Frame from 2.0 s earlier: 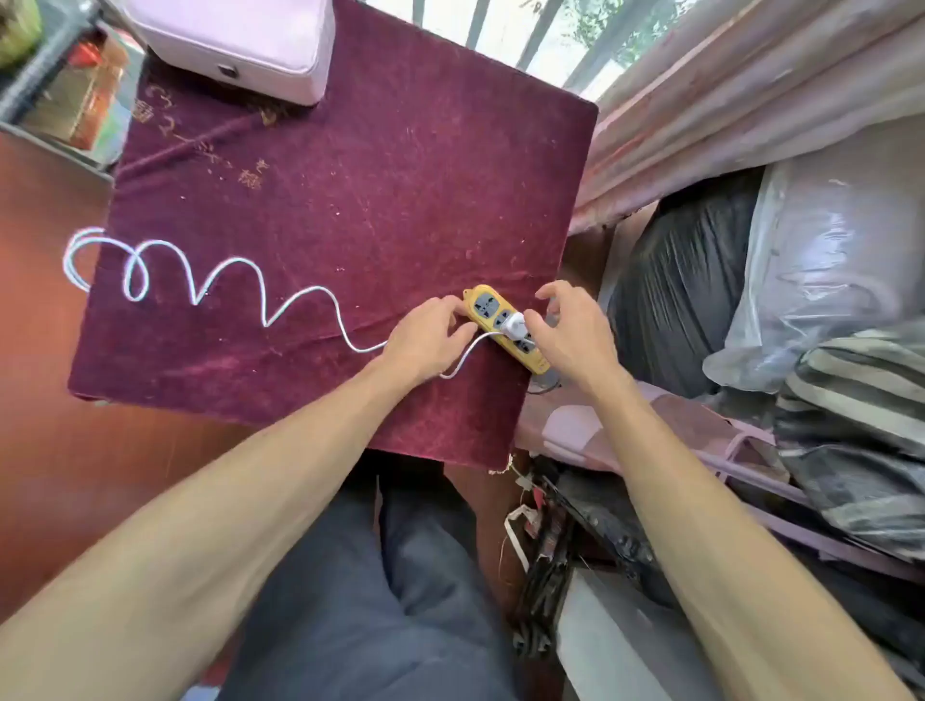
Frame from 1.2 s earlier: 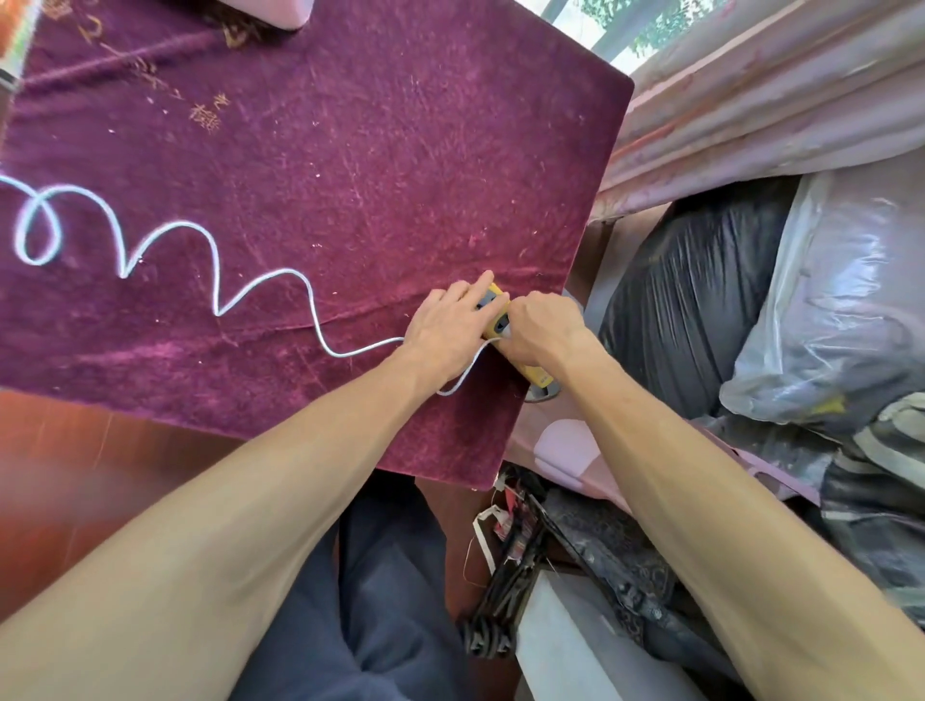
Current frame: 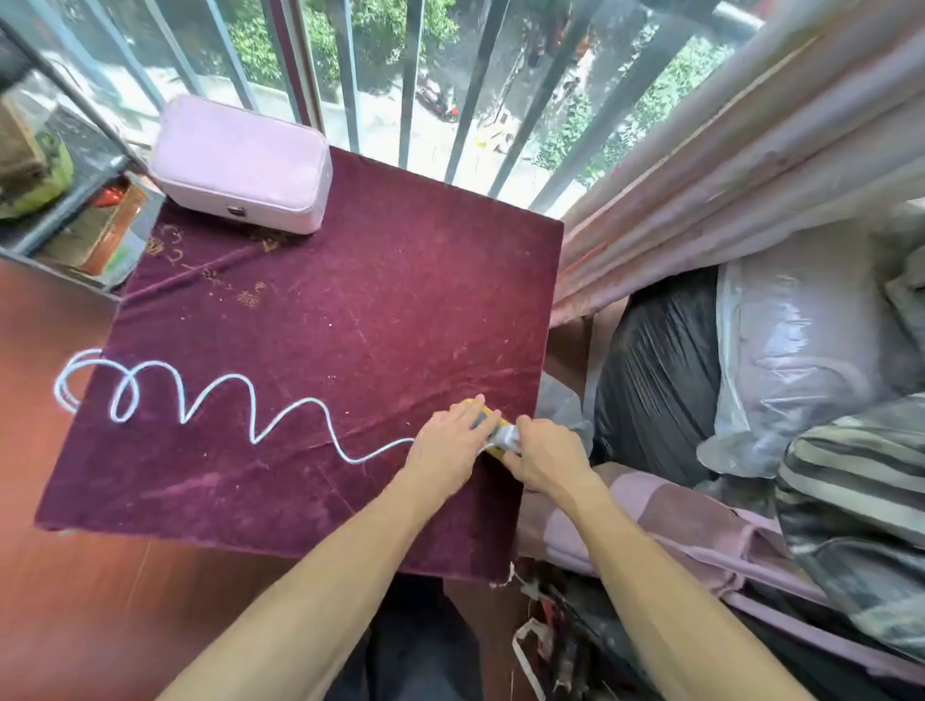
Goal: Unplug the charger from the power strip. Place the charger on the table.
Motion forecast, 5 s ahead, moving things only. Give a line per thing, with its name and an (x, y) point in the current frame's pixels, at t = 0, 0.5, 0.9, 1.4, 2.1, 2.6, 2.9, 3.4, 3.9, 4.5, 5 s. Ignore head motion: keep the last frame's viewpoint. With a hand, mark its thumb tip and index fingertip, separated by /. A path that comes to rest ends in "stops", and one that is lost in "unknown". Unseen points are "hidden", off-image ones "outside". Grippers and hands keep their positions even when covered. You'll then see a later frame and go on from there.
white charger block: (506, 435) (535, 479) (588, 558) outside outside outside outside outside (333, 503) (371, 337) (365, 353)
white charging cable: (250, 405) (250, 405) (232, 455) (133, 604) (120, 594) (119, 591) (99, 596) (122, 545) (201, 443) (322, 458) (241, 437)
left hand: (471, 444)/(494, 405) (477, 436)/(484, 416) (512, 547)/(545, 540) outside outside outside outside outside (357, 537)/(332, 495) (387, 348)/(354, 331) (406, 393)/(402, 425)
right hand: (506, 447)/(524, 437) (493, 444)/(515, 435) (537, 569)/(542, 543) outside outside outside outside outside (426, 651)/(410, 631) (463, 543)/(447, 521) (536, 530)/(517, 506)

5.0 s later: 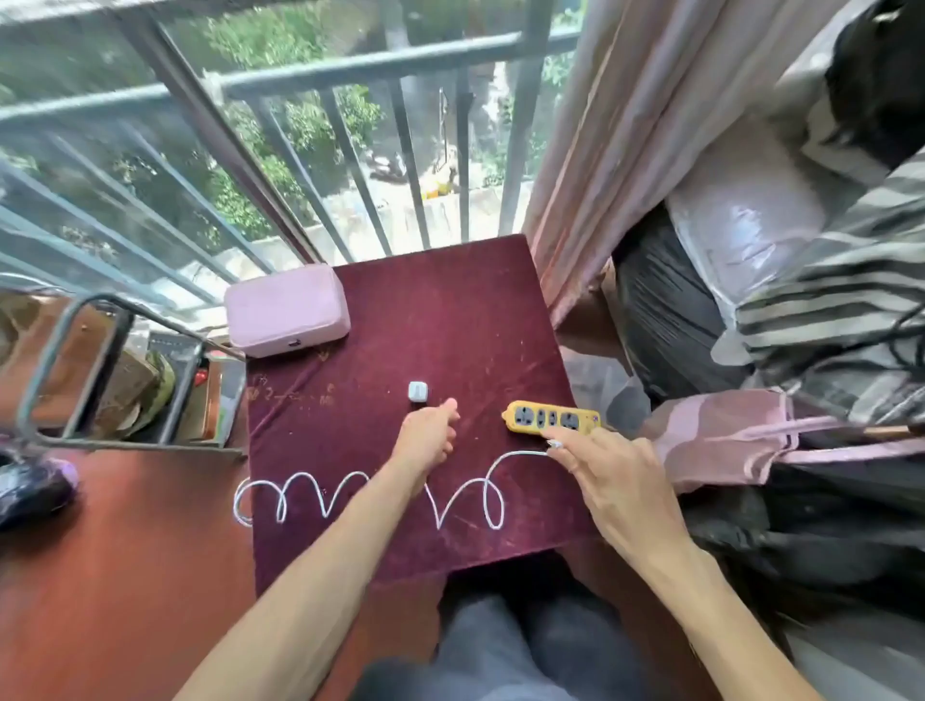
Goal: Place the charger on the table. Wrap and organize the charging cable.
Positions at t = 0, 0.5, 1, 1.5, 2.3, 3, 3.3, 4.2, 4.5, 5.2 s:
white charging cable: (361, 477) (340, 641) (407, 695) hidden outside outside outside (424, 624) (448, 652) outside
left hand: (453, 405)/(459, 426) (501, 535)/(573, 551) outside unknown
right hand: (556, 440)/(548, 437) (510, 681)/(470, 661) (630, 609)/(579, 567) unknown

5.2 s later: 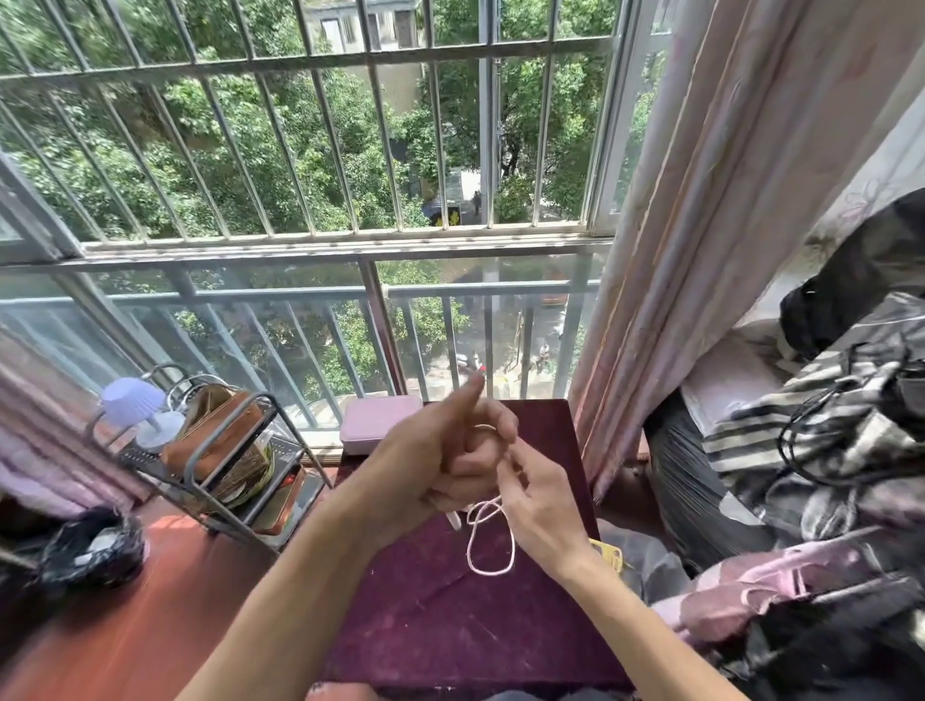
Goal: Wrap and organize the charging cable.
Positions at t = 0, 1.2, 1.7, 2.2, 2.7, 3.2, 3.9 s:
white charging cable: (486, 523) (429, 513) (444, 519) (462, 480) (492, 485) (506, 512) (498, 528)
left hand: (486, 379)/(517, 438) (196, 293)/(181, 334) (496, 382)/(515, 414) (452, 382)/(479, 382) (533, 466)/(547, 497) (510, 412)/(566, 475) (522, 422)/(566, 409)
right hand: (494, 457)/(478, 455) (581, 541)/(575, 537) (454, 421)/(437, 403) (478, 531)/(462, 511) (515, 446)/(497, 437) (506, 417)/(490, 395) (499, 454)/(470, 442)

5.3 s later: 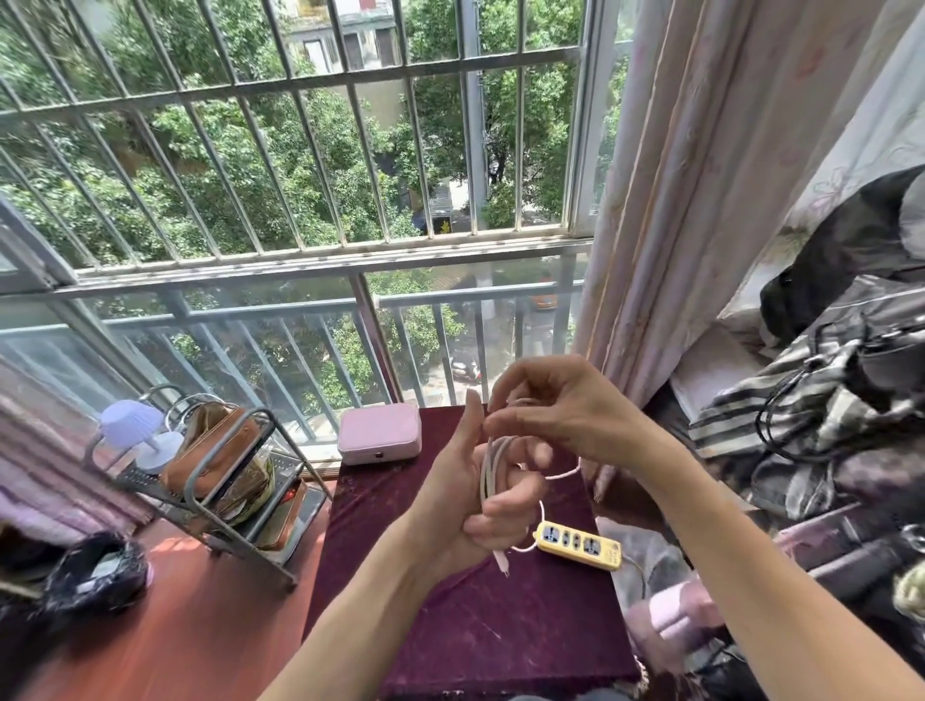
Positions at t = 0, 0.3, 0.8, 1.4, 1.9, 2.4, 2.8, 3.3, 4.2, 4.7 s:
white charging cable: (499, 477) (509, 484) (451, 456) (437, 475) (470, 454) (459, 441) (442, 424) (433, 464) (496, 452) (473, 434)
left hand: (486, 398)/(556, 470) (480, 390)/(492, 444) (438, 359)/(469, 365) (416, 363)/(444, 367) (474, 397)/(507, 465) (408, 363)/(411, 409) (395, 371)/(387, 398) (397, 374)/(407, 392) (482, 392)/(523, 455) (444, 376)/(461, 374)
right hand: (486, 427)/(492, 413) (511, 412)/(489, 415) (493, 490)/(467, 451) (499, 508)/(487, 506) (490, 395)/(487, 387) (499, 359)/(485, 375) (478, 403)/(469, 413) (488, 510)/(481, 497) (492, 397)/(481, 408) (489, 410)/(470, 421)

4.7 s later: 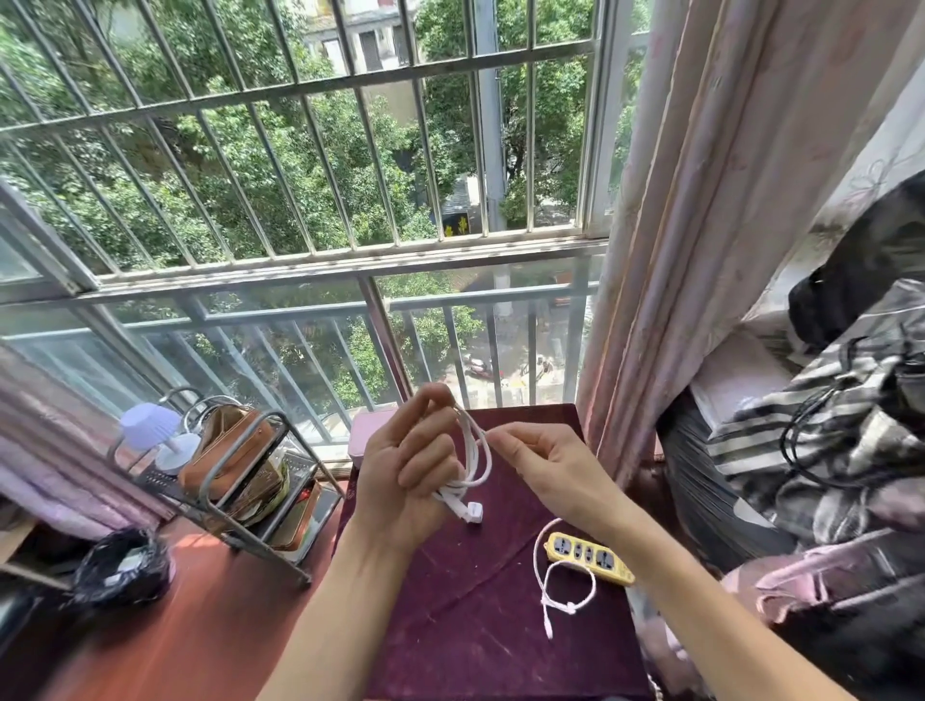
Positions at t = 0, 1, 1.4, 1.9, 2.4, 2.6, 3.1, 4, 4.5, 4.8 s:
white charging cable: (470, 460) (473, 509) (495, 484) (429, 435) (423, 492) (451, 519) (483, 477) (464, 497) (494, 496) (466, 447)
left hand: (440, 399)/(456, 399) (492, 442)/(537, 515) (455, 413)/(462, 468) (388, 378)/(385, 408) (449, 430)/(452, 458) (493, 460)/(505, 501) (449, 415)/(451, 463) (506, 459)/(515, 520) (464, 411)/(489, 493) (437, 388)/(449, 419)
right hand: (488, 433)/(469, 444) (467, 484)/(475, 476) (491, 417)/(481, 421) (487, 467)/(477, 459) (457, 514)/(456, 515) (456, 485)/(459, 480) (487, 422)/(471, 420) (462, 512)/(481, 504) (485, 418)/(476, 423) (495, 466)/(469, 455)

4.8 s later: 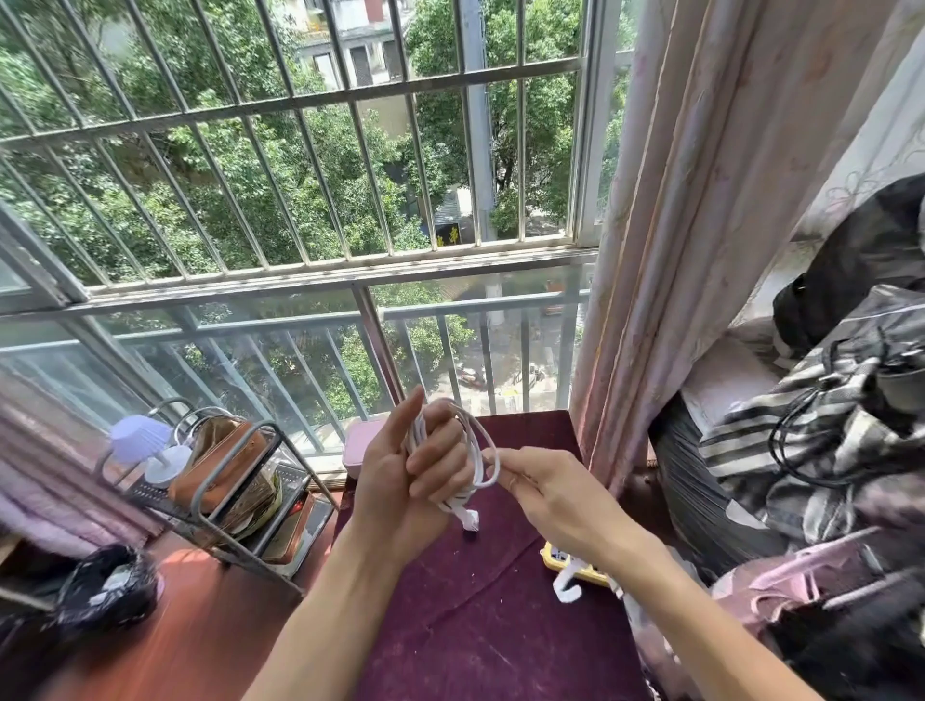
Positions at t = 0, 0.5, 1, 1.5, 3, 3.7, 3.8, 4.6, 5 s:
white charging cable: (465, 451) (450, 484) (486, 503) (497, 485) (531, 509) (540, 510) (535, 513) (540, 495) (547, 494)
left hand: (437, 393)/(450, 422) (456, 409)/(472, 434) (502, 456)/(528, 511) (461, 414)/(535, 511) (495, 436)/(516, 481) (524, 416)/(530, 421) (519, 415)/(524, 421) (518, 430)/(526, 478) (524, 429)/(532, 485)
right hand: (493, 470)/(468, 460) (487, 537)/(470, 556) (479, 506)/(482, 520) (495, 462)/(534, 463) (521, 455)/(514, 445) (529, 447)/(511, 440) (522, 449)/(503, 449) (536, 452)/(524, 438) (545, 445)/(532, 439)

